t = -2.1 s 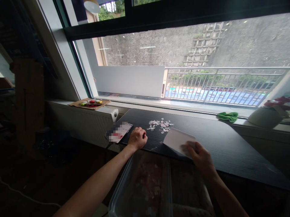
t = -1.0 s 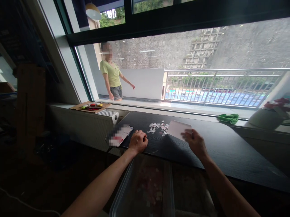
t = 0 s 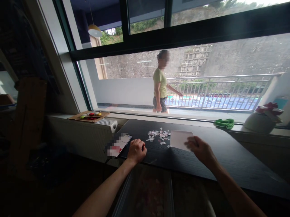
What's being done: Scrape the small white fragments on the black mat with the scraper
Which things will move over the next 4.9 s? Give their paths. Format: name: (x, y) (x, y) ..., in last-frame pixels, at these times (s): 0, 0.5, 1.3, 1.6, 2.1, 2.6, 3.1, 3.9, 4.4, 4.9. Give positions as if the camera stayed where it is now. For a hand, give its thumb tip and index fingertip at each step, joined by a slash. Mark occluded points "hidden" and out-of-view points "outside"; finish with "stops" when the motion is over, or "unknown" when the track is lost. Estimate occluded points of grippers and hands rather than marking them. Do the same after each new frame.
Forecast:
white plastic scraper: (182, 140) (183, 140) (175, 139) (186, 141) (194, 143) (193, 144) (195, 146) (197, 155) (196, 161) (198, 162)
right hand: (188, 142)/(186, 141) (188, 142)/(187, 141) (181, 140)/(180, 139) (193, 142)/(192, 140) (200, 144)/(199, 143) (200, 145)/(198, 144) (205, 148)/(202, 146) (205, 153)/(202, 153) (203, 158)/(200, 158) (206, 158)/(202, 156)

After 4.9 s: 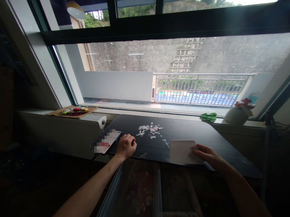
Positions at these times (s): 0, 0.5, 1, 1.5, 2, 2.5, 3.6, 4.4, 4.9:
white plastic scraper: (184, 152) (185, 148) (187, 141) (172, 141) (167, 141) (166, 144) (168, 145) (165, 147) (163, 148)
right hand: (192, 148)/(189, 147) (191, 147)/(188, 146) (191, 143)/(191, 142) (176, 145)/(176, 144) (172, 144)/(171, 141) (174, 144)/(172, 143) (176, 145)/(173, 144) (173, 146)/(170, 146) (170, 147)/(169, 146)

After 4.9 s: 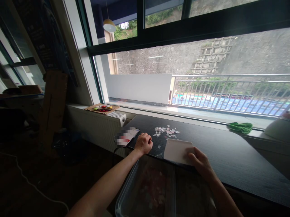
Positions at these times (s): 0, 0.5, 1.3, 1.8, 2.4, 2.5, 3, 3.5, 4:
white plastic scraper: (179, 152) (172, 145) (170, 148) (185, 139) (182, 139) (180, 139) (182, 141) (180, 143) (184, 148)
left hand: (150, 141)/(151, 142) (150, 141)/(151, 142) (150, 141)/(151, 142) (149, 141)/(151, 142) (149, 140)/(150, 142) (149, 140)/(151, 142) (149, 141)/(151, 142) (154, 143)/(156, 142) (160, 145)/(164, 143)
right hand: (187, 152)/(185, 151) (179, 146)/(178, 145) (179, 147)/(177, 146) (190, 142)/(189, 141) (187, 143)/(186, 142) (186, 143)/(185, 142) (186, 144)/(185, 143) (188, 148)/(186, 148) (190, 151)/(188, 152)

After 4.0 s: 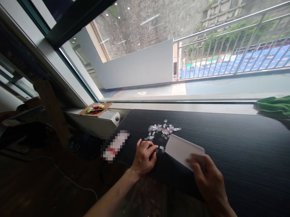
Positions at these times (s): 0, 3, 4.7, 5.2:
small white fragment: hidden (172, 143) (172, 143) (178, 158)
left hand: (154, 152)/(158, 147) (139, 148)/(142, 146) stops

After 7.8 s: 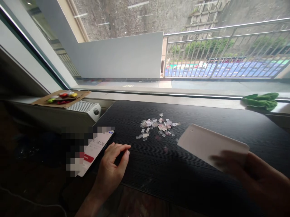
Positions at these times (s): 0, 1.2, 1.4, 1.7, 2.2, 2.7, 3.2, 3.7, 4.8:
white plastic scraper: (212, 149) hidden hidden hidden (180, 136) (170, 130) (162, 135) (161, 139) (162, 144)

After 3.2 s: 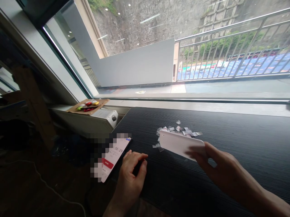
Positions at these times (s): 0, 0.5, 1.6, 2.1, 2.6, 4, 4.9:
white plastic scraper: (182, 146) (181, 150) (182, 156) (180, 169) hidden (175, 153) (180, 161)
left hand: (145, 161)/(149, 158) (145, 160)/(149, 157) (144, 160)/(148, 157) (143, 160)/(148, 157) (143, 160)/(147, 157) (135, 156)/(137, 148) (137, 157)/(137, 150)
right hand: (197, 154)/(191, 152) (191, 155)/(187, 155) (193, 159)/(192, 160) (190, 169)/(192, 173) unknown

